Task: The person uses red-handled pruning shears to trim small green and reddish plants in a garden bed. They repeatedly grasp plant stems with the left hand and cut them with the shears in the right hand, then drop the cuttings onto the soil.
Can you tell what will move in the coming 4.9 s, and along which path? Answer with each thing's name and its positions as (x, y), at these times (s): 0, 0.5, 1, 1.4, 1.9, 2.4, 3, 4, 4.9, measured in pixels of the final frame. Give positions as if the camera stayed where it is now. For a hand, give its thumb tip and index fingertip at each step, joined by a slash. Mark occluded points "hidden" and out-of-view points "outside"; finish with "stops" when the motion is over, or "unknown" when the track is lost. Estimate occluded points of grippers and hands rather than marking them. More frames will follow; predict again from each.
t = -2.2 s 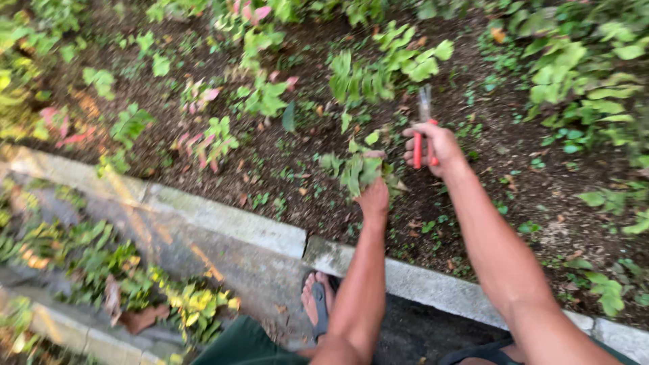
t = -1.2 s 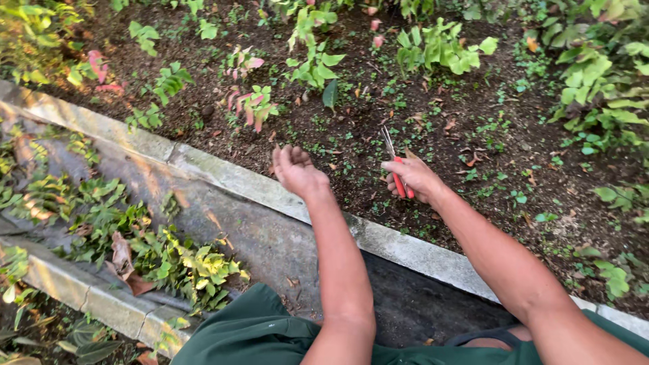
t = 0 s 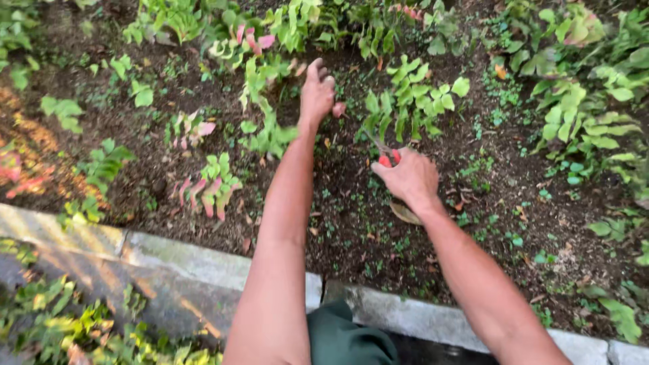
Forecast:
red-handled pruning shears: (386, 154) (374, 142) (383, 120) (371, 134) (365, 128) (356, 114) (413, 170) (437, 198) (378, 221)
bunch of light green leafy stems: (370, 28) (356, 52) (350, 51) (336, 53) (334, 51) (325, 51) (333, 56) (324, 22) outside
left hand: (333, 68)/(321, 45) (356, 89)/(361, 73) (362, 109)/(358, 78) (358, 88)/(355, 75) (360, 78)/(357, 70) (348, 71)/(350, 65) (321, 85)/(327, 86) (292, 44)/(304, 51) (96, 300)/(69, 330)
right hand: (376, 166)/(395, 165) (363, 155)/(381, 158) (368, 130)/(386, 132) (363, 145)/(382, 147) (358, 138)/(375, 137) (355, 126)/(374, 126) (397, 182)/(412, 174) (419, 204)/(439, 186) (363, 232)/(379, 207)

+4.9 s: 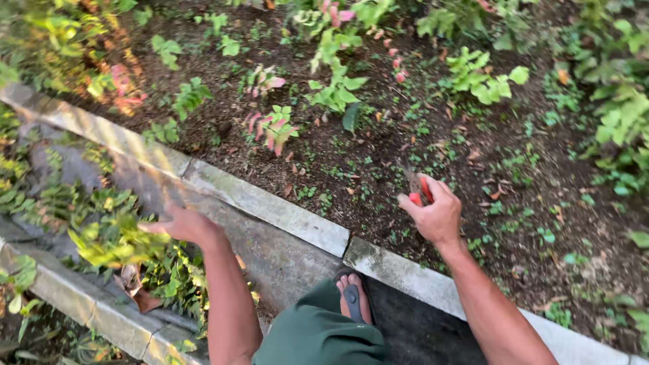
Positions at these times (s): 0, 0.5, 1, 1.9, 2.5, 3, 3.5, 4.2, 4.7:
red-handled pruning shears: (418, 190) (459, 182) outside (619, 256) (624, 252) (588, 238) (507, 172) (385, 149) outside
bunch of broad grey-green leaves: hidden outside outside outside (600, 178) (571, 182) (418, 135) hidden hidden
left hand: (164, 204)/(139, 223) (407, 191)/(415, 181) (550, 249)/(552, 238) (620, 203)/(619, 184) (572, 201)/(570, 198) (562, 216)/(562, 210) (430, 187)/(448, 167) (503, 173)/(509, 174) (615, 256)/(613, 258)
right hand: (401, 197)/(421, 177) (442, 196)/(465, 192) outside (617, 273)/(642, 270) (615, 260)/(634, 258) (576, 245)/(591, 234) (507, 174)/(508, 165) (389, 163)/(388, 144) outside

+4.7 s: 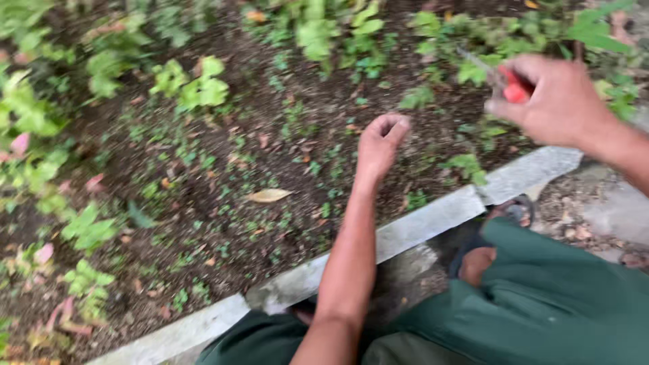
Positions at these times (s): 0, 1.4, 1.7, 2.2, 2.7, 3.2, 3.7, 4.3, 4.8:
red-handled pruning shears: (502, 81) (511, 164) (522, 158) (497, 145) (504, 157) (499, 142) (485, 143) (479, 147) (482, 150)
bunch of small dark green sprigs: (464, 167) (476, 132) (478, 132) (454, 122) (459, 120) (467, 129) (464, 124) (447, 129) (415, 113)
left hand: (405, 124)/(408, 123) (462, 152)/(459, 134) (463, 149)/(462, 137) (449, 143)/(446, 133) (453, 133)/(451, 128) (459, 149)/(452, 130) (454, 134)/(456, 126) (442, 133)/(440, 131) (413, 121)/(409, 116)
right hand: (489, 108)/(503, 81) (522, 178)/(527, 159) (532, 174)/(538, 153) (517, 159)/(519, 141) (519, 166)/(521, 151) (505, 155)/(514, 140) (508, 147)/(500, 136) (497, 151)/(495, 140) (503, 158)/(498, 141)

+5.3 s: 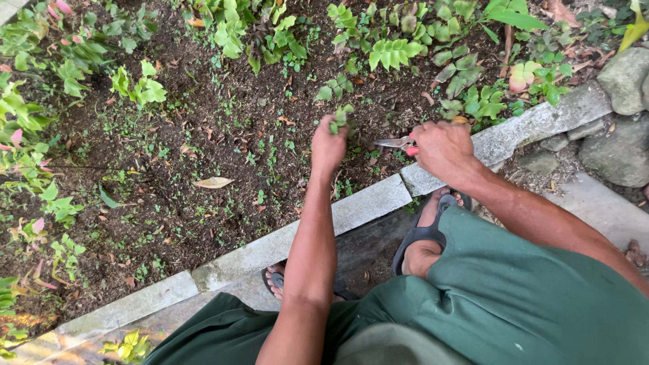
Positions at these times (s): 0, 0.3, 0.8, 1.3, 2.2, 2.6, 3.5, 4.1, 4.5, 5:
red-handled pruning shears: (406, 145) (433, 125) (443, 123) (453, 123) (430, 118) (392, 114) (391, 123) (385, 108) (378, 105) (382, 118)
bunch of small dark green sprigs: (341, 119) (379, 138) (385, 118) (371, 139) (334, 107) (343, 67) (362, 51) (337, 65) (336, 68) (325, 79)
left hand: (342, 127)/(344, 126) (371, 148)/(381, 136) (394, 132)/(388, 109) (369, 149)/(363, 146) (340, 113)/(347, 110) (367, 66)/(338, 73) (377, 74)/(366, 69) (349, 76)/(350, 78) (347, 76)/(347, 75) (337, 87)/(337, 83)
right hand: (426, 146)/(423, 137) (438, 140)/(449, 122) (444, 136)/(455, 115) (449, 138)/(461, 111) (432, 132)/(444, 117) (384, 121)/(386, 129) (387, 128)/(381, 137) (382, 114)/(378, 124) (374, 110)/(371, 124) (381, 128)/(379, 139)

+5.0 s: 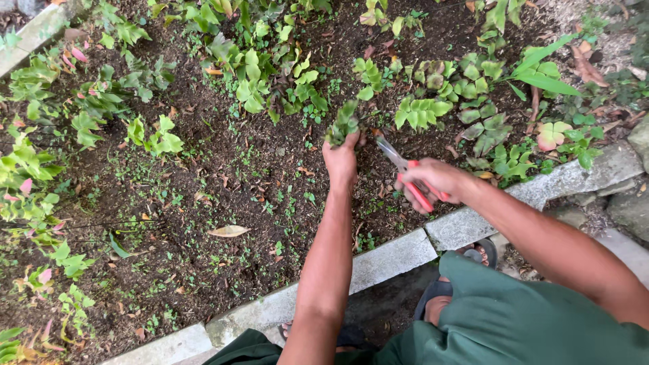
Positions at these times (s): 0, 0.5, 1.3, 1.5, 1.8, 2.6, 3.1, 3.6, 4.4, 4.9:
red-handled pruning shears: (405, 168) (395, 155) (430, 168) (427, 154) (433, 163) (405, 137) (416, 153) (476, 157) (497, 133) (453, 130)
bunch of small dark green sprigs: (343, 124) (347, 125) (345, 135) (380, 142) (381, 106) (353, 94) (362, 109) (419, 158) (462, 69) (435, 61)
left hand: (356, 132)/(355, 128) (361, 132)/(359, 127) (347, 146)/(349, 142) (374, 147)/(383, 136) (383, 125)/(384, 91) (360, 119)/(365, 114) (365, 125)/(372, 118) (427, 159)/(425, 165) (460, 66)/(439, 54) (447, 78)/(442, 64)
right hand: (404, 180)/(400, 189) (390, 161)/(388, 175) (427, 175)/(418, 185) (425, 159)/(413, 169) (427, 170)/(429, 185) (412, 151)/(422, 165) (421, 163)/(430, 174) (471, 169)/(471, 177) (484, 144)/(475, 129) (454, 131)/(426, 137)

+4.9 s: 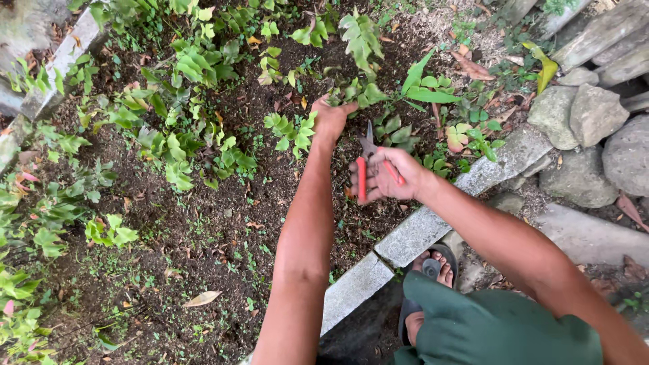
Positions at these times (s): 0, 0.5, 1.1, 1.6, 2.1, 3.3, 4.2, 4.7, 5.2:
red-handled pruning shears: (370, 154) (365, 142) (364, 155) (383, 203) (485, 182) (429, 176) (426, 203) (490, 151) (485, 121)
bunch of small dark green sprigs: (345, 91) (344, 90) (311, 104) (361, 91) (377, 177) (375, 164) (398, 197) (397, 196) (383, 190)
left hand: (359, 103)/(353, 92) (355, 112)/(350, 101) (330, 112)/(325, 108) (359, 89)/(364, 84) (387, 188)/(377, 173) (387, 169)/(381, 159) (419, 229)/(417, 211) (403, 213)/(406, 203) (398, 206)/(396, 196)
right hand: (371, 154)/(349, 166) (353, 139)/(342, 150) (361, 159)/(348, 169) (384, 216)/(370, 215) (484, 197)/(495, 175) (441, 176)/(447, 165) (413, 215)/(414, 194) (490, 164)/(501, 148) (496, 135)/(509, 132)

